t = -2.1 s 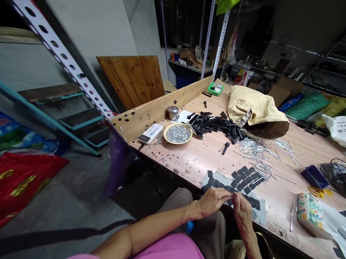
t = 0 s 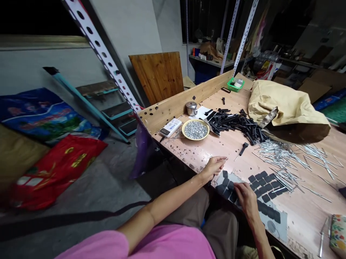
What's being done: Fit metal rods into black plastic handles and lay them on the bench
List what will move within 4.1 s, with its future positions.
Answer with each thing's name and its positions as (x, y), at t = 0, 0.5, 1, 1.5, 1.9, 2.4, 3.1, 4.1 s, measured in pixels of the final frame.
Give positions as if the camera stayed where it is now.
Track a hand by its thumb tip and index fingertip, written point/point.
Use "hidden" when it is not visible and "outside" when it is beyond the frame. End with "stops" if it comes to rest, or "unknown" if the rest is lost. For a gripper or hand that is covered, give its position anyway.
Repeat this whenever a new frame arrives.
black plastic handle with metal rod: (222, 160) (222, 173) (231, 183) (234, 186) (236, 185) (238, 187) stops
left hand: (228, 160)/(228, 160) (228, 173)/(228, 175) (238, 184)/(238, 186) (236, 190)/(240, 189) (238, 190)/(240, 188) (240, 189)/(245, 188) (242, 190)/(245, 192) (242, 191)/(244, 194)
right hand: (235, 186)/(233, 185) (228, 185)/(226, 189) (239, 183)/(236, 185) (242, 189)/(239, 190) (242, 189)/(239, 190) (246, 187)/(242, 188) (246, 192)/(242, 191) (247, 194)/(243, 191)

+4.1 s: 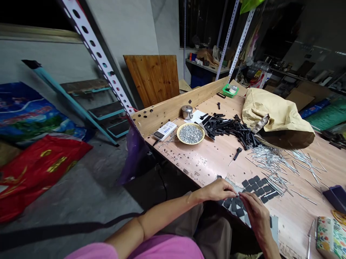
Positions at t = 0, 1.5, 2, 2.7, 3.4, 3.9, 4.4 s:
black plastic handle with metal rod: (234, 194) (237, 191) (230, 184) (210, 171) (212, 168) (193, 162) (192, 162)
left hand: (236, 196)/(238, 199) (239, 193)/(244, 192) (232, 187)/(236, 189) (220, 172)/(224, 174) (217, 167)/(216, 173) (199, 157)/(199, 164) (198, 158)/(199, 163)
right hand: (241, 199)/(237, 196) (245, 193)/(242, 192) (238, 188)/(232, 185) (227, 168)/(227, 176) (222, 163)/(222, 166) (206, 160)/(205, 163) (208, 159)/(205, 161)

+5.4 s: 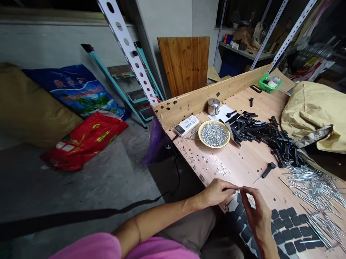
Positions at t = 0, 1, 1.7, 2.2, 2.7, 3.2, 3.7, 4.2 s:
black plastic handle with metal rod: (232, 189) (238, 199) (239, 199) (238, 202) (256, 234) outside outside outside
left hand: (235, 191)/(241, 189) (241, 202)/(247, 204) (245, 203)/(251, 204) (248, 206)/(253, 210) (277, 213)/(268, 210) (251, 206)/(248, 190) (239, 202)/(240, 189) (253, 198)/(255, 189)
right hand: (243, 193)/(241, 190) (248, 205)/(243, 202) (260, 202)/(251, 205) (256, 203)/(255, 211) unknown

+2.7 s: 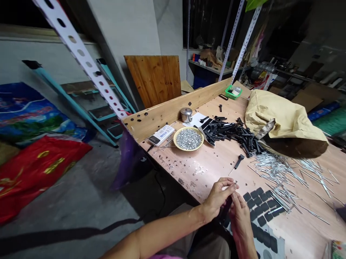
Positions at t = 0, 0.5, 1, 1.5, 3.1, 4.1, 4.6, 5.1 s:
black plastic handle with metal rod: (227, 209) (289, 224) (286, 221) (270, 223) hidden hidden hidden hidden
black plastic handle with metal rod: (238, 162) (238, 162) (238, 162) (238, 162) (235, 191) (200, 176) (194, 173) (209, 177)
left hand: (238, 186)/(236, 188) (225, 191)/(223, 179) (217, 191)/(217, 181) (227, 185)/(229, 177) (237, 175)/(233, 174) (207, 158)/(209, 157) (202, 168)/(204, 170) (215, 174)/(217, 178)

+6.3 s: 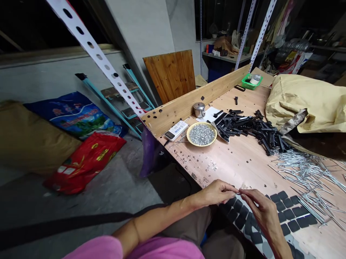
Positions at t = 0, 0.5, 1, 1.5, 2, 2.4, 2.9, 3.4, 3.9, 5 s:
black plastic handle with metal rod: (234, 191) (235, 194) (225, 191) (242, 201) (241, 199) (238, 199) (242, 200) (250, 221) (324, 255) (323, 244)
left hand: (238, 195)/(240, 194) (242, 197)/(243, 199) (239, 195)/(245, 195) (250, 204)/(249, 208) (248, 202)/(252, 201) (250, 205)/(252, 206) (254, 207)/(260, 211) (269, 203)/(263, 195) (245, 197)/(243, 181) (229, 188)/(229, 176)
right hand: (242, 196)/(237, 193) (243, 198)/(242, 198) (246, 196)/(245, 196) (252, 205)/(250, 206) (255, 204)/(253, 205) (256, 200)/(257, 213) (259, 199)/(257, 208) (259, 207)/(252, 204) (297, 215)/(292, 217) (287, 210)/(285, 215)

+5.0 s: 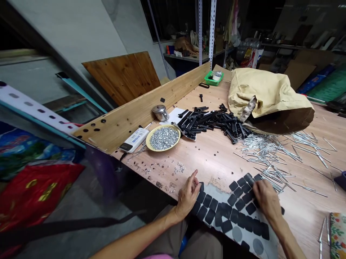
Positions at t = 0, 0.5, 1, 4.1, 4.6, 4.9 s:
bunch of black plastic handles: hidden hidden hidden (237, 130) (234, 148) (221, 151)
left hand: (197, 183)/(197, 171) (198, 183)/(198, 171) (211, 162)/(208, 150) (225, 147)/(230, 156) (222, 145)/(231, 151) (222, 146)/(227, 149)
right hand: (250, 186)/(250, 192) (258, 231)/(262, 238) unknown

